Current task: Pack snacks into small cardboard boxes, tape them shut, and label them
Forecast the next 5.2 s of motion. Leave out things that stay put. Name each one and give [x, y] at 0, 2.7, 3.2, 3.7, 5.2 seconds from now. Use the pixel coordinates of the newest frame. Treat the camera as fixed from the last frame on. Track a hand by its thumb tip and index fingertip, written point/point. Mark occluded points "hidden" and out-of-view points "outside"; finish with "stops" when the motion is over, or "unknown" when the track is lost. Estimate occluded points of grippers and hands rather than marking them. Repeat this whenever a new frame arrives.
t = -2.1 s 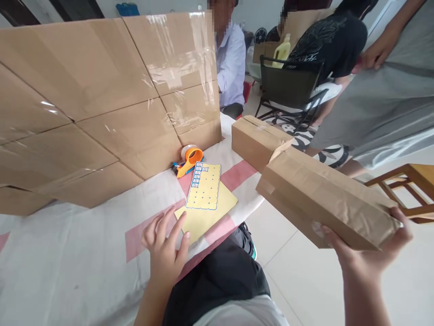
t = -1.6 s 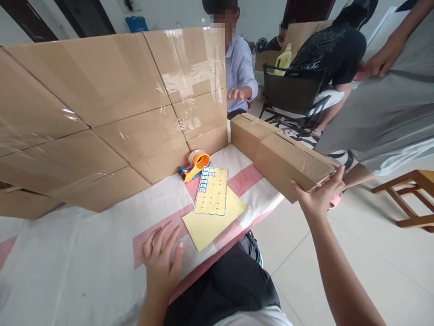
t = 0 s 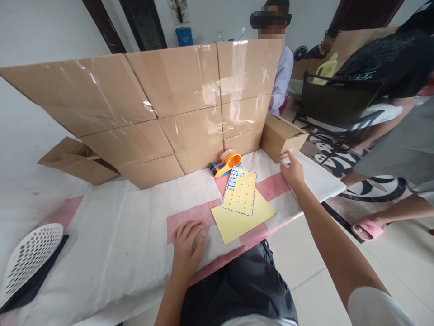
small cardboard box: [80, 163] hidden hidden [142, 216] [152, 211]
purple snack pack: hidden hidden [81, 158] [47, 227] hidden

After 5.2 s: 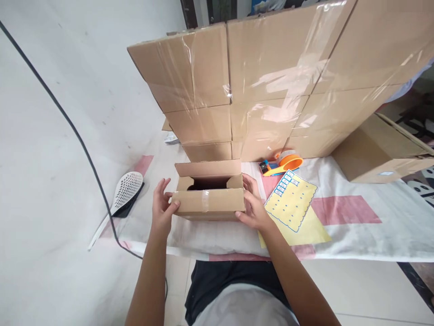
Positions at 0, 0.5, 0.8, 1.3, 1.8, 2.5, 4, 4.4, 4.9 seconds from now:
small cardboard box: [208, 194] [214, 194] [216, 192] [216, 192] [223, 186] stops
orange tape dispenser: [282, 164] [282, 164] [282, 164] [279, 163] [300, 182] [286, 223] [285, 216] [283, 219] [296, 226]
left hand: [178, 199]/[163, 180] [192, 196]/[196, 192] [212, 208]/[206, 188] [214, 204]/[210, 188] [233, 200]/[229, 187] [273, 239]/[275, 232] [274, 239]/[261, 233] [272, 242]/[259, 237] [270, 242]/[260, 242]
right hand: [234, 213]/[231, 194] [236, 212]/[236, 186] [242, 211]/[237, 188] [279, 163]/[282, 168] [307, 181]/[307, 191] [290, 228]/[286, 234] [292, 212]/[295, 226] [297, 205]/[300, 226] [312, 204]/[307, 222]

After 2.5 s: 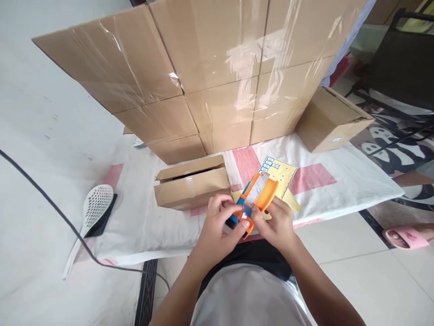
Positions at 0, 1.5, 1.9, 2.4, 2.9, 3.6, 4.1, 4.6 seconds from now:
orange tape dispenser: [254, 201] [257, 195] [256, 197] [264, 201] [249, 151] stops
strip of clear tape: hidden [241, 214] [243, 218] [242, 218] [228, 213] [233, 190] [190, 182] [190, 179]
left hand: [242, 218]/[244, 211] [246, 217]/[235, 215] [246, 220]/[235, 219] [246, 221]/[238, 223] [233, 213]/[223, 214] [208, 213]/[200, 215] [186, 190]/[183, 173] [187, 191]/[191, 178]
right hand: [255, 204]/[253, 211] [262, 190]/[266, 201] [265, 182]/[270, 200] [274, 179]/[273, 195] [251, 148]/[250, 155] [238, 184]/[237, 194] [192, 170]/[196, 178] [193, 171]/[195, 177]

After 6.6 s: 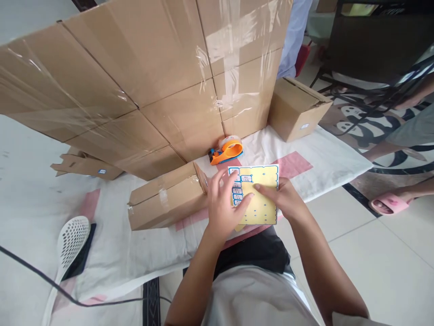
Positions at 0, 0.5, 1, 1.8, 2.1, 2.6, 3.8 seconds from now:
yellow sheet of blue-edged labels: [254, 194] [254, 193] [254, 190] [263, 178] [258, 178] stops
small blue-edged label: [247, 178] [244, 184] [241, 180] [224, 180] [222, 190] [216, 223] [207, 181]
left hand: [248, 193]/[236, 172] [244, 193]/[246, 180] [242, 191]/[248, 184] [223, 185]/[223, 174] [221, 194]/[208, 179] [214, 224]/[216, 223] [154, 213]/[138, 204]
right hand: [253, 185]/[250, 183] [249, 189]/[246, 183] [245, 192]/[243, 189] [262, 162]/[270, 154] [243, 187]/[242, 187] [217, 218]/[214, 220] [207, 182]/[208, 182]

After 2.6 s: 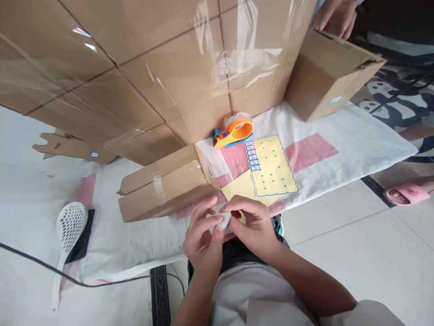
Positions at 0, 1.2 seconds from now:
small blue-edged label: [223, 218] [205, 167]
left hand: [221, 219]/[223, 218] [150, 202]/[132, 193]
right hand: [225, 212]/[222, 215] [211, 167]/[213, 168]

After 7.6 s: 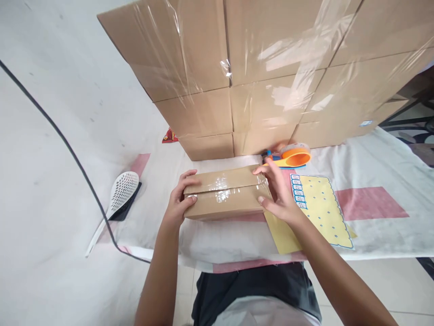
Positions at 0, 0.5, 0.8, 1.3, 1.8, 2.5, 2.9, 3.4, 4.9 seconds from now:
small cardboard box: [225, 192] [225, 191] [225, 192] [224, 192] [218, 198] stops
orange tape dispenser: [288, 157] [288, 157] [287, 156] [319, 161] [348, 204] [334, 209] [324, 213] [330, 204] [309, 166]
strip of clear tape: hidden hidden hidden hidden hidden [305, 222] [302, 238] [308, 243] [300, 231]
left hand: [195, 193]/[198, 179] [230, 215]/[225, 188] [240, 201]/[233, 190] [246, 200]/[235, 184] [322, 234]/[320, 236] [311, 236]/[307, 232] [310, 237]/[292, 228] [316, 253]/[288, 247] [304, 232]/[285, 235]
right hand: [258, 194]/[259, 163] [279, 182]/[273, 166] [282, 157]/[286, 157] [324, 159]/[322, 171] [343, 212]/[348, 231] [334, 213]/[339, 229] [327, 205]/[331, 224] [347, 186]/[347, 213] [323, 154]/[313, 171]

